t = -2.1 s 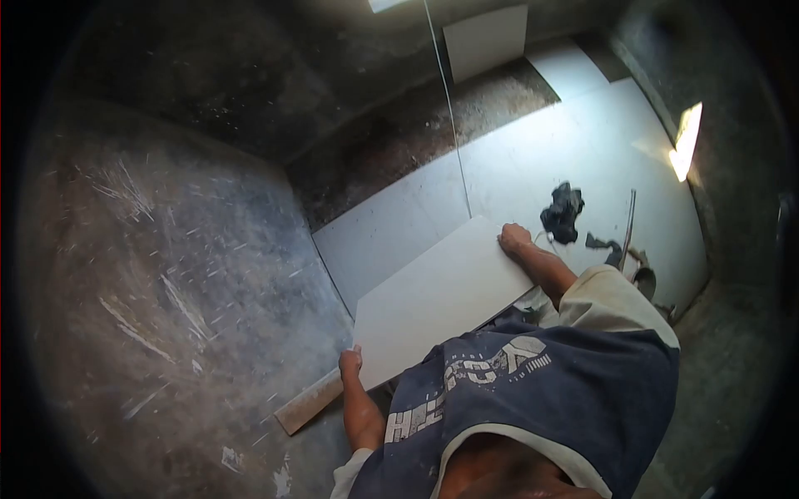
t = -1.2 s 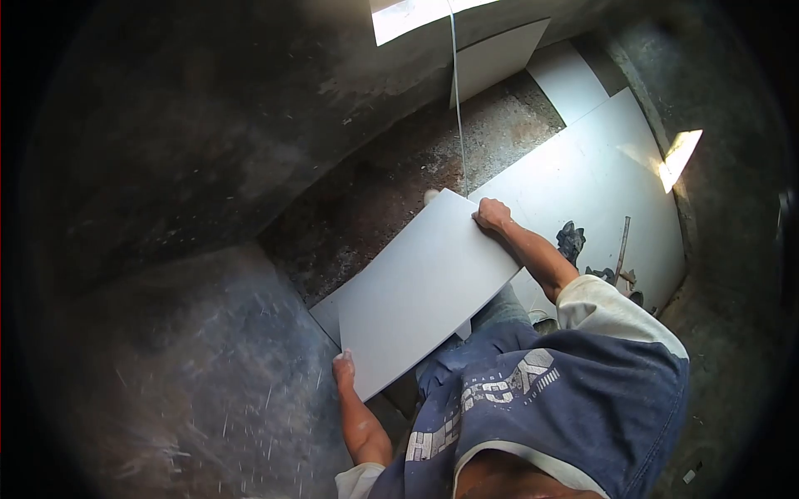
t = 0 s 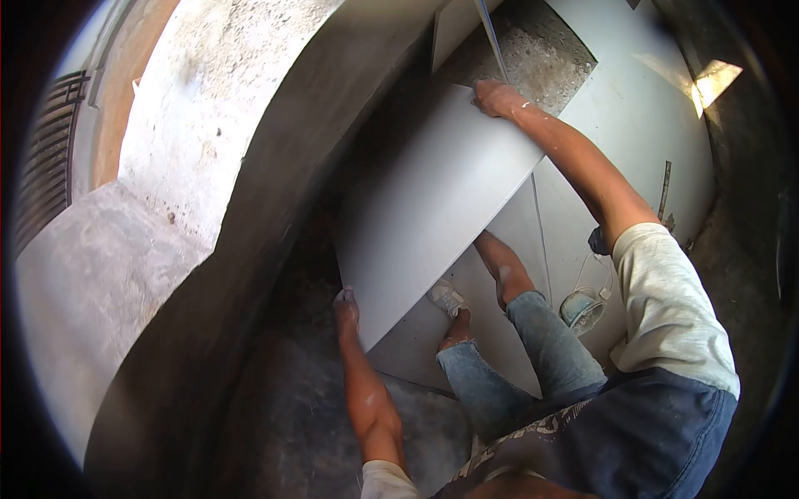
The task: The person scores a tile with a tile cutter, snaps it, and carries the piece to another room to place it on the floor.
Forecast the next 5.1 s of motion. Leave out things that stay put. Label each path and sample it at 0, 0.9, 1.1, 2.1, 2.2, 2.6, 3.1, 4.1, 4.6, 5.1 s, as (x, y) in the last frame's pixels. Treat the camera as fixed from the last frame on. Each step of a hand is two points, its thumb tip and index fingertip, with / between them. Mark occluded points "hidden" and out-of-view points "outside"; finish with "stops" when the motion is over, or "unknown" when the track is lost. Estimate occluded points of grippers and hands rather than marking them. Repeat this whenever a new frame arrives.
large white rectangular tile: (431, 203) (375, 179) hidden hidden hidden hidden hidden (370, 253) stops
left hand: (347, 286)/(348, 290) (291, 307)/(297, 293) (293, 321)/(299, 304) (405, 380)/(410, 367) (410, 380)/(415, 368) (419, 398)/(421, 385) (438, 444)/(432, 429) (498, 467)/(500, 450) (528, 429)/(538, 396) (598, 361)/(595, 357)
right hand: (478, 101)/(482, 96) (461, 37)/(456, 36) (457, 62)/(462, 52) (455, 66)/(459, 64) (453, 67)/(458, 64) (449, 83)/(453, 81) (515, 339)/(509, 292) (487, 372)/(459, 369) (360, 398)/(350, 381) (410, 433)/(407, 425)

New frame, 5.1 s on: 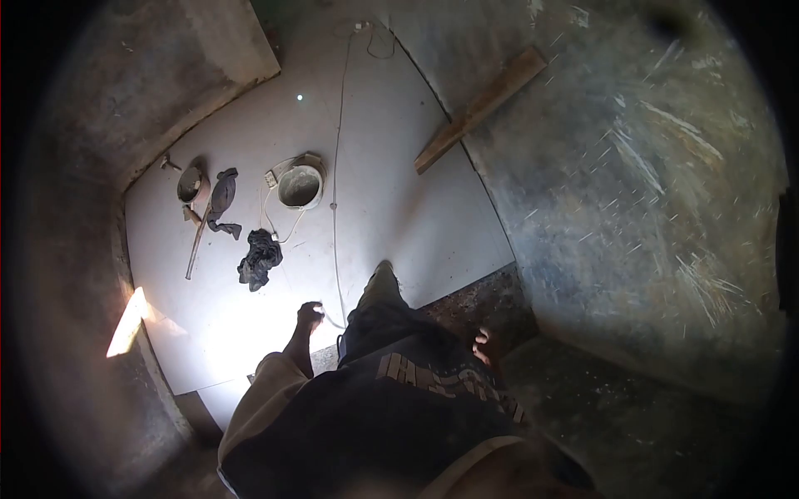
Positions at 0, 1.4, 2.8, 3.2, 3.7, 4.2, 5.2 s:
left hand: (320, 315)/(319, 303) (303, 158)/(296, 165) outside/(269, 3) outside outside outside outside
right hand: (474, 345)/(478, 330) (399, 39)/(398, 38) outside outside outside outside outside

